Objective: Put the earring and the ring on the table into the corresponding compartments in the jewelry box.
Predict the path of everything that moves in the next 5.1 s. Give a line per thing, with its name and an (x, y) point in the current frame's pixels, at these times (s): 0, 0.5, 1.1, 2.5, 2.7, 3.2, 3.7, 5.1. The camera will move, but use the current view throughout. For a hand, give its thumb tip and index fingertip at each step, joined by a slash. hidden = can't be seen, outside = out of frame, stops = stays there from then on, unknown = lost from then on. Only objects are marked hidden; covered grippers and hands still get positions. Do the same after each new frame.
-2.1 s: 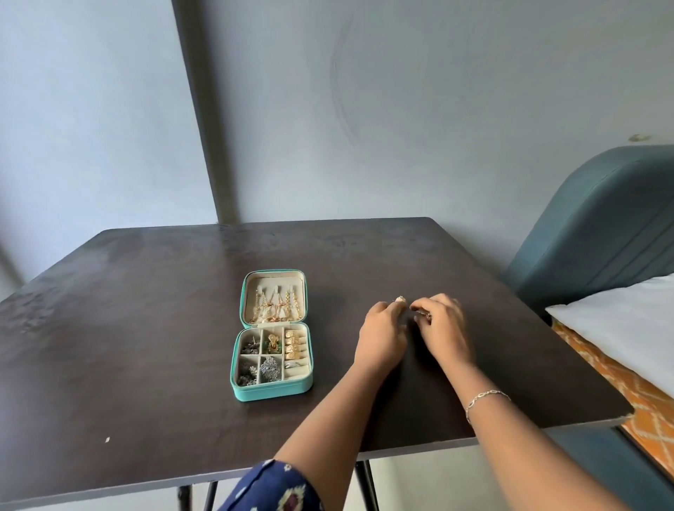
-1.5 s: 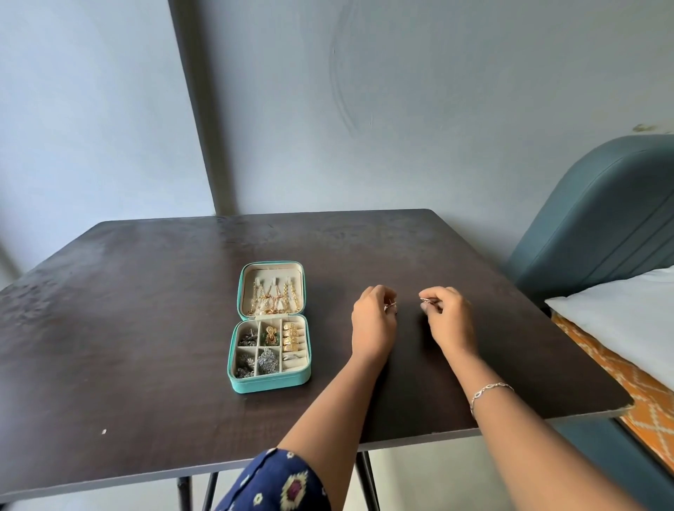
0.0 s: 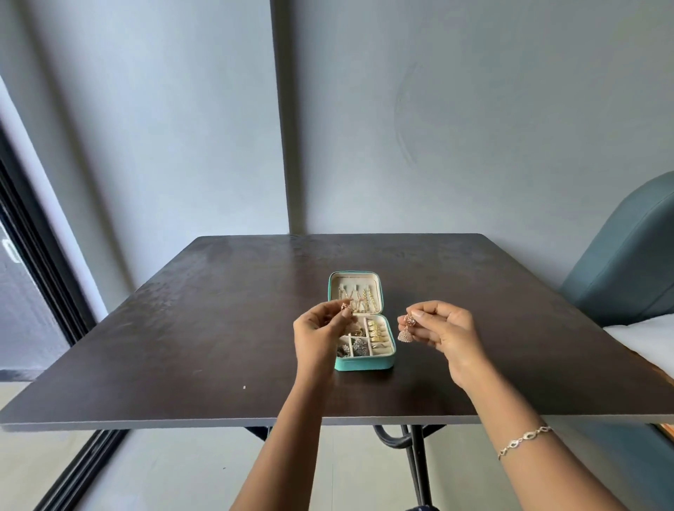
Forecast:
pink and gold bell earring: (405, 330) (350, 334) (346, 342) (344, 328) (343, 328) (343, 329) hidden hidden
pink and gold bell earring: (347, 313) (313, 343) (315, 345) (319, 345) (319, 345) (320, 343) (334, 328) (338, 325)
left hand: (350, 312)/(352, 305) (312, 335)/(315, 327) (317, 336)/(320, 327) (322, 335)/(327, 328) (322, 336)/(327, 328) (323, 335)/(326, 328) (336, 311)/(333, 309) (322, 334)/(334, 312)
right hand: (412, 313)/(406, 312) (356, 319)/(352, 319) (346, 324)/(343, 326) (346, 319)/(337, 316) (349, 320)/(337, 322) (356, 314)/(338, 321) (342, 319)/(332, 313) (341, 330)/(337, 327)

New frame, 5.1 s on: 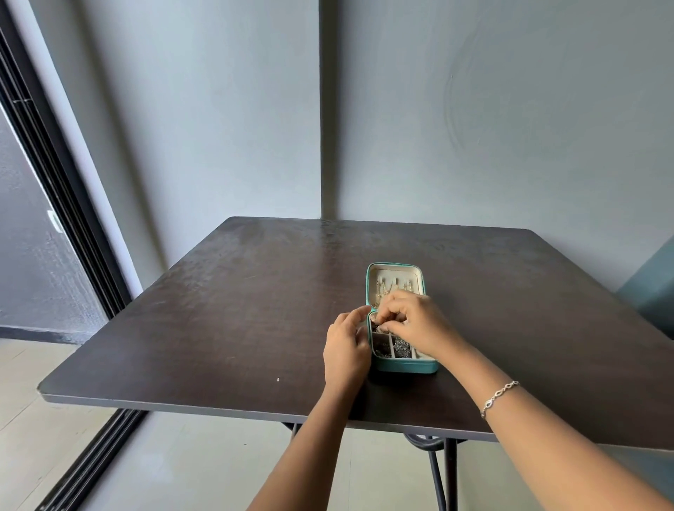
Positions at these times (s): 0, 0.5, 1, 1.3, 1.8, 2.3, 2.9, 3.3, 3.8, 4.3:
left hand: (360, 330)/(373, 307) (358, 330)/(371, 313) (360, 328)/(370, 303) (360, 327)/(370, 311) (361, 308)/(363, 298) (374, 290)/(384, 293) (401, 318)/(405, 314) (401, 327)/(409, 315) (385, 319)/(383, 305) (389, 319)/(386, 301)
right hand: (381, 327)/(376, 324) (381, 326)/(372, 322) (417, 316)/(389, 309) (448, 314)/(430, 304) (438, 306)/(428, 297) (431, 309)/(421, 299) (444, 324)/(420, 318) (448, 323)/(423, 317) (443, 327)/(419, 324) (420, 309)/(413, 315)

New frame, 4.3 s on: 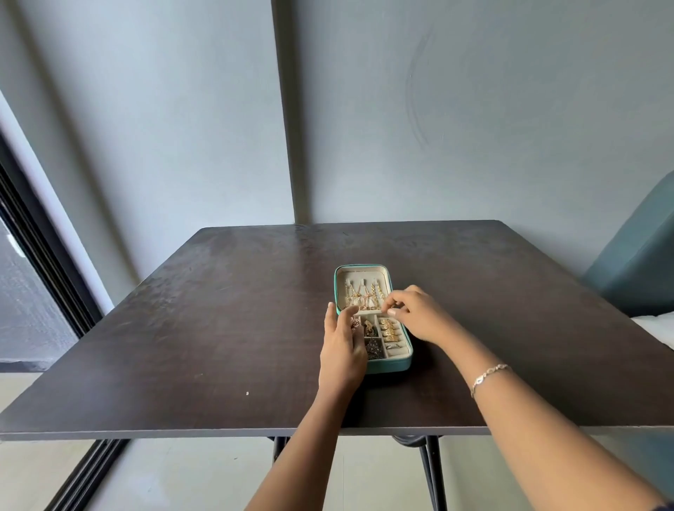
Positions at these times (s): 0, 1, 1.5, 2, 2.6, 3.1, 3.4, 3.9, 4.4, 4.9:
left hand: (359, 321)/(355, 303) (360, 321)/(358, 302) (365, 347)/(379, 347) (364, 353)/(385, 347) (365, 345)/(380, 333) (389, 335)/(384, 321) (345, 320)/(342, 303) (366, 350)/(384, 340) (370, 347)/(384, 346) (375, 348)/(388, 350)
right hand: (390, 308)/(384, 315) (383, 309)/(386, 313) (421, 330)/(395, 322) (426, 341)/(399, 341) (421, 344)/(398, 328) (396, 334)/(391, 318) (411, 319)/(402, 309) (417, 331)/(398, 321) stops

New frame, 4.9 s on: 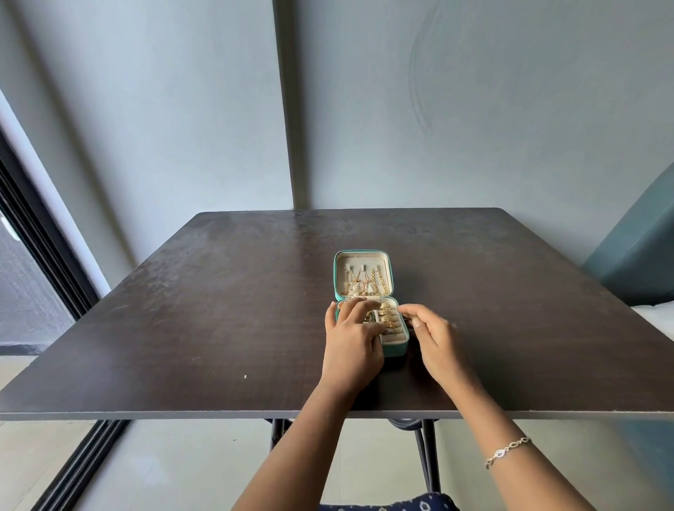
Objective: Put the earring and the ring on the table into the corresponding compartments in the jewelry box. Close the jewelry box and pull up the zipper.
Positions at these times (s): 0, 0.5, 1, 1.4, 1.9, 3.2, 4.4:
turquoise zippered jewelry box: (372, 310) (372, 310) (372, 310) (372, 310) (368, 311) (368, 328) (368, 333)
left hand: (373, 333)/(386, 335) (368, 329)/(376, 326) (323, 295)/(319, 285) (331, 281)/(345, 286) (338, 283)/(343, 278) (319, 282)/(342, 293) (349, 305)/(347, 292)
right hand: (416, 318)/(397, 308) (418, 320)/(397, 312) (417, 302)/(405, 294) (420, 278)/(396, 284) (419, 269)/(398, 275) (415, 292)/(387, 289) (374, 365)/(387, 298)

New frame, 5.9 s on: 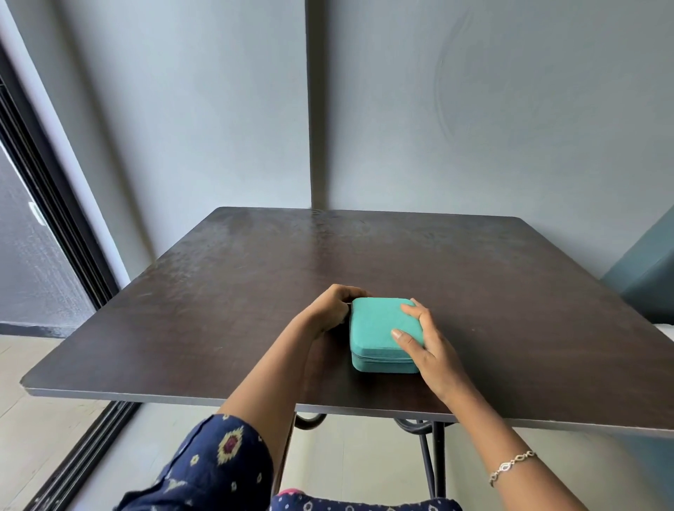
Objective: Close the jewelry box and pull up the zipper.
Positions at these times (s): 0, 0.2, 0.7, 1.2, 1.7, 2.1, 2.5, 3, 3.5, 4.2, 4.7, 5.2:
left hand: (334, 316)/(373, 305) (336, 318)/(368, 310) (342, 306)/(350, 306) (326, 317)/(327, 318) (337, 365)/(342, 367) (366, 360)/(357, 361) (349, 347)/(373, 332) (358, 342)/(377, 335) (369, 323)/(378, 335) (364, 318)/(378, 331) (380, 336)/(374, 342) (377, 338)/(381, 334)
right hand: (395, 329)/(399, 304) (394, 328)/(400, 304) (395, 327)/(401, 304) (395, 327)/(399, 306) (396, 326)/(398, 306) (395, 326)/(399, 305) (402, 327)/(412, 308) (365, 369)/(381, 384) (364, 368)/(378, 380) (364, 376)/(378, 384) (409, 375)/(411, 388) (438, 368)/(443, 380)

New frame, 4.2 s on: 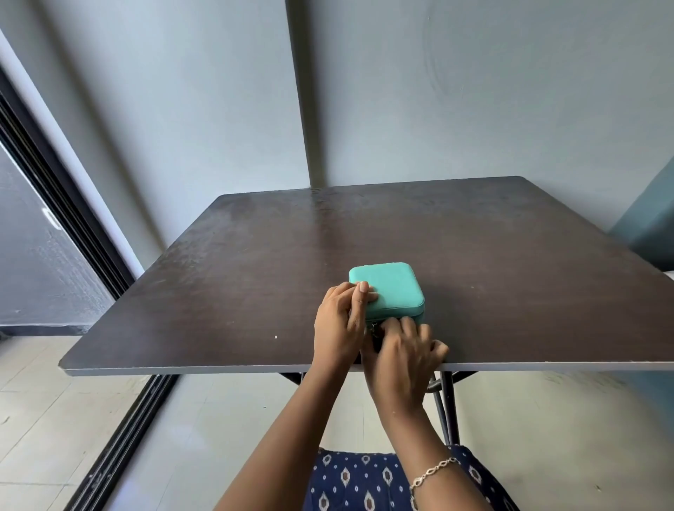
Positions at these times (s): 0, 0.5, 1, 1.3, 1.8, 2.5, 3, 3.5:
turquoise zippered jewelry box: (388, 296) (387, 297) (388, 298) (389, 298) (388, 298) (387, 299) (385, 264) (382, 228)
left hand: (360, 281)/(377, 295) (379, 299)/(374, 305) (377, 301)/(381, 298) (383, 298)/(387, 293) (383, 299)/(385, 291) (369, 290)/(364, 277) (350, 231)/(370, 246) (356, 197)/(373, 216)
right hand: (368, 337)/(381, 343) (410, 332)/(412, 344) (438, 324)/(443, 335) (441, 297)/(444, 306) (420, 269)/(419, 276) (419, 260)/(410, 261) (418, 235)/(407, 240) (404, 203)/(403, 206)

